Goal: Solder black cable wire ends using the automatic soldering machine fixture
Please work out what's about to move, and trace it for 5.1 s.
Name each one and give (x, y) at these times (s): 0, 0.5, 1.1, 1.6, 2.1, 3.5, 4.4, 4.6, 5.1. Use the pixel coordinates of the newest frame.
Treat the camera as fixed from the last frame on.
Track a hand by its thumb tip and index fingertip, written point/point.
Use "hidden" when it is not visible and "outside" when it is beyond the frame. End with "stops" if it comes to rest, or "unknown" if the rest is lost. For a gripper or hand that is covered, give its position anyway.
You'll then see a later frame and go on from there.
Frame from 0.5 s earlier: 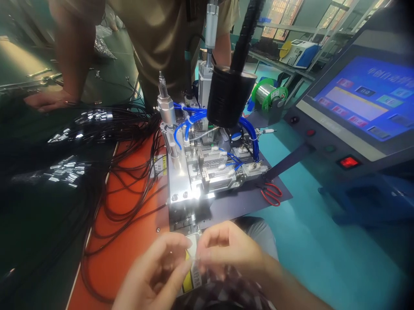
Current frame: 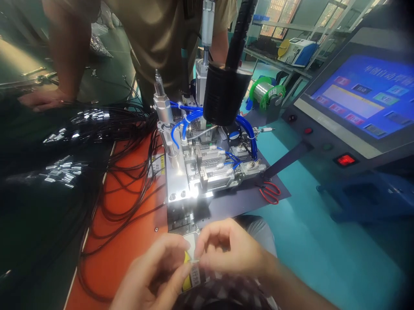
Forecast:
black cable with stripped colored wire ends: (193, 262) (193, 266) (189, 257) (184, 239) (188, 230) (186, 243) (187, 245) (187, 244) (184, 238)
right hand: (194, 270)/(197, 262) (199, 257)/(195, 266) (196, 255)/(194, 264) (197, 232)/(193, 237) (190, 231)/(194, 233) (182, 252)/(190, 247) (178, 254)/(191, 251) (178, 251)/(192, 249) (196, 247)/(187, 239)

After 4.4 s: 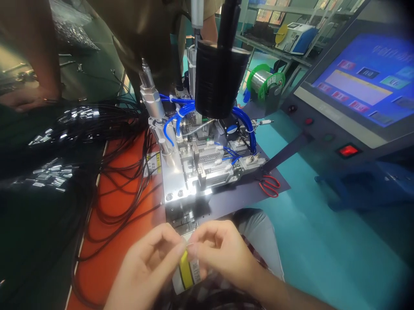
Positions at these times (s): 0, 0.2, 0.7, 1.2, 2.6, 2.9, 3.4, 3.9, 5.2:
black cable with stripped colored wire ends: (186, 245) (186, 245) (183, 239) (181, 238) (187, 244) (184, 240) stops
left hand: (188, 241)/(178, 258) (188, 239)/(178, 256) (181, 232)/(175, 251) (180, 232)/(178, 247) (187, 240)/(184, 257) (182, 231)/(181, 248) (183, 233)/(178, 251) (181, 235)/(179, 251) (182, 236)/(179, 257)
right hand: (176, 257)/(191, 251) (176, 253)/(191, 249) (196, 247)/(186, 240) (184, 243)/(185, 254) (189, 235)/(191, 243) (189, 238)/(190, 240) (188, 238)/(190, 245) (183, 240)/(188, 244) (186, 240)/(191, 251)

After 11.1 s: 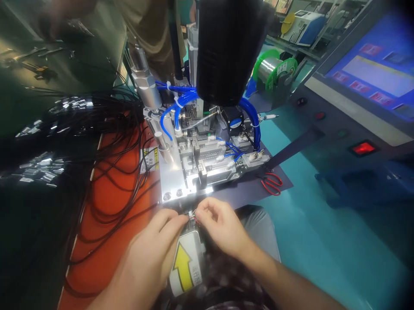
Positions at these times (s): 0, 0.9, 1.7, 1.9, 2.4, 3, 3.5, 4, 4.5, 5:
left hand: (178, 230)/(188, 225) (169, 232)/(188, 219) (167, 237)/(186, 217) (168, 236)/(187, 214) (173, 238)/(186, 214) (171, 234)/(186, 216) (173, 231)/(189, 213) (170, 232)/(187, 217) stops

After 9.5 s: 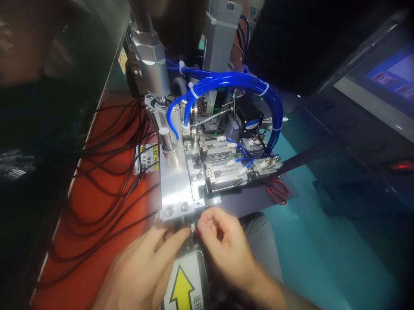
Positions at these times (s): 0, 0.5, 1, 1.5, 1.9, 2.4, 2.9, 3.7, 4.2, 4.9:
left hand: (164, 259)/(186, 232) (164, 253)/(185, 232) (163, 253)/(184, 233) (162, 258)/(184, 233) (164, 258)/(186, 234) (167, 249)/(187, 234) (165, 254)/(186, 234) (165, 256)/(187, 234) (164, 252)/(186, 231) (168, 248)/(185, 232)
right hand: (200, 225)/(200, 234) (201, 218)/(203, 228) (198, 223)/(201, 232) (201, 227)/(199, 236) (205, 218)/(203, 229) (198, 228)/(201, 233) (204, 221)/(204, 229) (204, 224)/(203, 228) (201, 228)/(201, 233) (207, 223)/(200, 224)

